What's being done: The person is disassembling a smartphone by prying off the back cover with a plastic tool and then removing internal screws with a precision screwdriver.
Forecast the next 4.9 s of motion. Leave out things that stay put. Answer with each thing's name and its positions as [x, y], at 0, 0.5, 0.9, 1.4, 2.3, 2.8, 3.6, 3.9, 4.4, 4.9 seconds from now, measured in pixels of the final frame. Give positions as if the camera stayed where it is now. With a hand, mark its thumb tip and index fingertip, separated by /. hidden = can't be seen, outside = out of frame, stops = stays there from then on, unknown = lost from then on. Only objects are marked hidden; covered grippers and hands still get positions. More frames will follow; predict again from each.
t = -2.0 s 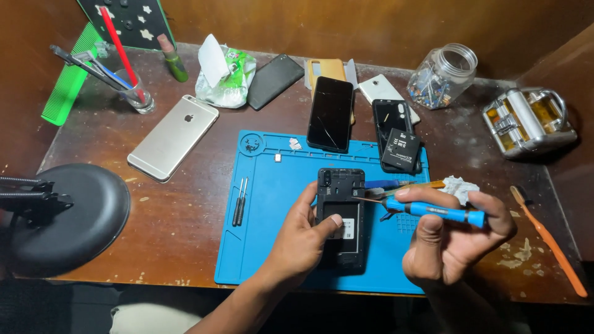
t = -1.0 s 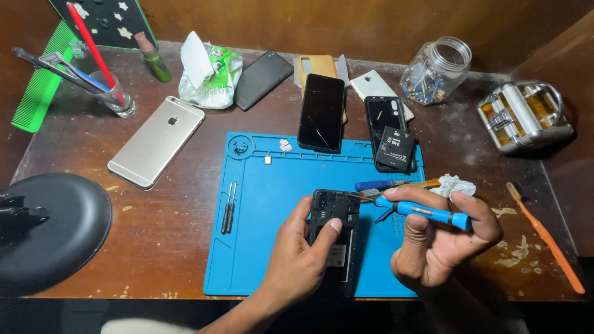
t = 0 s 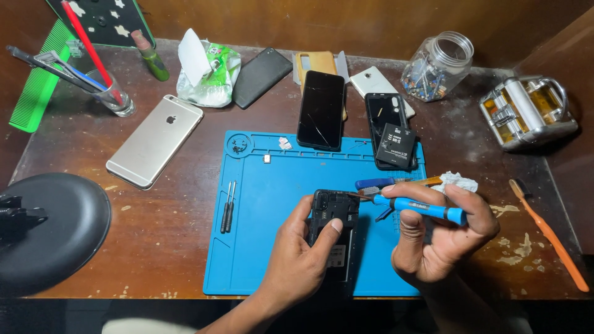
right hand: [410, 211]/[448, 196] [410, 212]/[448, 197] [408, 219]/[443, 194] [390, 212]/[444, 178] [392, 207]/[447, 168] [389, 210]/[439, 174] [389, 204]/[439, 173] [388, 213]/[436, 176] [389, 212]/[434, 177] [383, 212]/[435, 180]

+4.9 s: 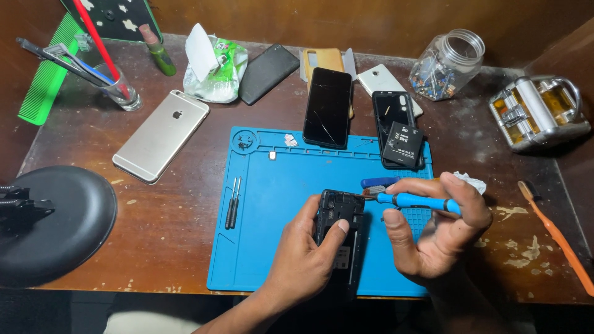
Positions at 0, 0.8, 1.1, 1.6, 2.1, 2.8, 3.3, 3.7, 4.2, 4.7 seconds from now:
right hand: [390, 211]/[445, 180] [400, 206]/[446, 183] [391, 213]/[444, 190] [397, 210]/[444, 186] [401, 214]/[448, 193] [397, 208]/[447, 184] [407, 206]/[449, 178] [405, 205]/[448, 177] [408, 211]/[451, 177] [407, 202]/[455, 177]

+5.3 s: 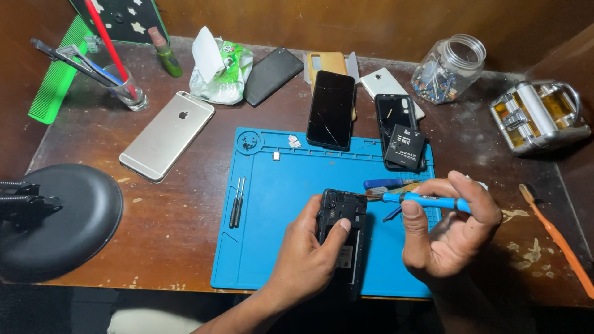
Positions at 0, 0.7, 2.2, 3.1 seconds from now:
black smartphone with exposed back: [340, 241] [339, 241] [341, 241] [323, 233]
blue precision screwdriver: [415, 199] [410, 199] [405, 201] [415, 228]
left hand: [346, 218]/[352, 209] [346, 217]/[351, 209] [348, 218]/[353, 210] [322, 205]/[325, 192]
right hand: [409, 200]/[455, 176] [407, 205]/[448, 181] [400, 207]/[446, 186] [413, 237]/[438, 248]

